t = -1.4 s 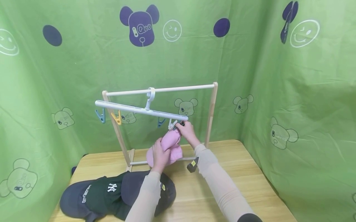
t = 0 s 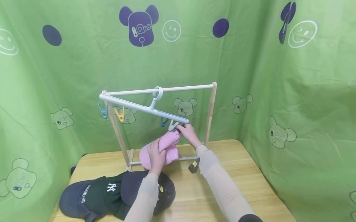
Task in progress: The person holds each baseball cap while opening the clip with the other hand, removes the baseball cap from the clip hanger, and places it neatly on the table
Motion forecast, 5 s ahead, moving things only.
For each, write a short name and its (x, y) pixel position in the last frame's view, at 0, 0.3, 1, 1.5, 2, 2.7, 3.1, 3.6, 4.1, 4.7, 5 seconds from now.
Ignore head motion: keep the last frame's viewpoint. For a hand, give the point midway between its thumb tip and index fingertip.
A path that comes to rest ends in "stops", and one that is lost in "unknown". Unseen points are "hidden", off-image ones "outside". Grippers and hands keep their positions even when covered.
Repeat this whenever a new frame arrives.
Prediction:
pink baseball cap: (164, 149) (163, 149) (162, 150) (162, 150) (161, 150) (160, 151) (158, 151) (158, 151) (157, 151) (156, 153) (155, 154)
left hand: (172, 143) (172, 143) (171, 143) (171, 143) (171, 143) (170, 145) (167, 145) (167, 145) (166, 147) (165, 148) (164, 149)
right hand: (185, 126) (185, 126) (185, 126) (185, 126) (185, 126) (186, 127) (188, 127) (189, 126) (192, 125) (194, 126) (196, 124)

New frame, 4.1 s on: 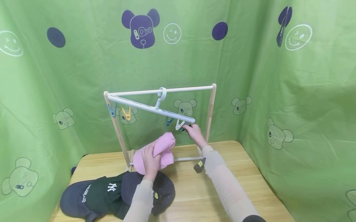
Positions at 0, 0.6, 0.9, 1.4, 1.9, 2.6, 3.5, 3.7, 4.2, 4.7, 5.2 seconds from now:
pink baseball cap: (157, 152) (156, 154) (156, 155) (156, 156) (158, 157) (160, 160) (165, 164) (167, 164) (171, 167) (173, 171) (175, 174)
light blue clip hanger: (156, 110) (157, 111) (158, 111) (159, 110) (160, 110) (163, 109) stops
left hand: (166, 147) (165, 149) (165, 150) (165, 151) (167, 152) (170, 155) (174, 158) (176, 159) (180, 161) (183, 164) (186, 167)
right hand: (192, 126) (194, 126) (196, 125) (198, 123) (199, 122) (202, 126) (207, 143) (208, 145) (211, 150) (214, 155) (217, 158)

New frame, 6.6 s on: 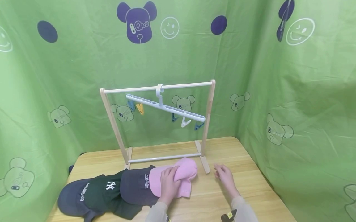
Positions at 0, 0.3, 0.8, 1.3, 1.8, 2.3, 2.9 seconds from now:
right hand: (223, 165) (224, 166) (224, 168) (221, 167) (217, 166) (214, 161) (211, 159)

